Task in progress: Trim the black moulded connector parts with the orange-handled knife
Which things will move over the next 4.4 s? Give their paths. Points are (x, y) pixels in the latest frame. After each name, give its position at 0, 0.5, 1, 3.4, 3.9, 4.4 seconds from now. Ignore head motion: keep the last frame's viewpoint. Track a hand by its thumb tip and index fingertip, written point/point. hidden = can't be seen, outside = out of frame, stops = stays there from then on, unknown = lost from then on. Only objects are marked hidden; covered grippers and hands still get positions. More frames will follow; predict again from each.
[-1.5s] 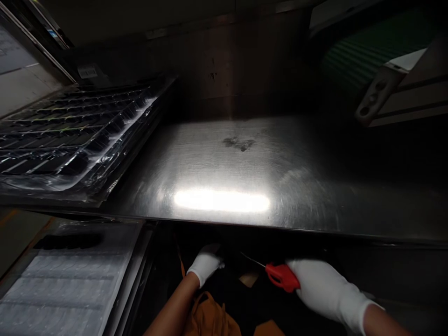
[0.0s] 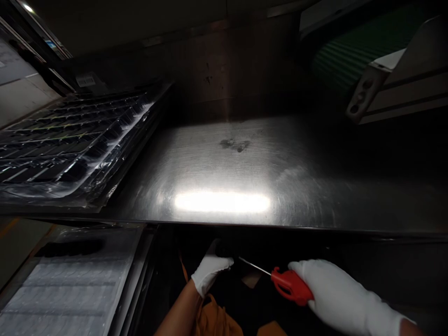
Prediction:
red air blow gun with metal nozzle: (292, 286) (290, 290) (290, 288) (272, 283) (275, 284) (272, 289)
left hand: (232, 261)/(230, 248) (233, 259)/(228, 261) (237, 265)/(235, 264) (231, 247)/(227, 246) (230, 251)/(226, 243) (226, 239)/(224, 240)
right hand: (314, 296)/(301, 293) (314, 298)/(300, 295) (315, 299)/(302, 297) (294, 294)/(285, 291) (295, 291)/(285, 289) (293, 293)/(282, 287)

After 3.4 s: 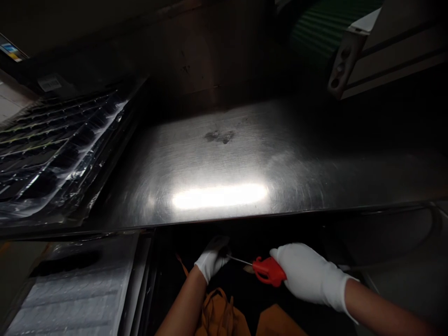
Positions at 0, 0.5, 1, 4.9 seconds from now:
red air blow gun with metal nozzle: (270, 271) (272, 271) (271, 276) (282, 256)
small black moulded part: (223, 249) (223, 250) (226, 247) (235, 243)
left hand: (229, 241)/(224, 240) (227, 246)/(223, 238) (223, 234)/(221, 235) (235, 245)/(237, 230)
right hand: (291, 278)/(282, 277) (292, 275)/(283, 275) (291, 277)/(280, 273) (302, 271)/(293, 270)

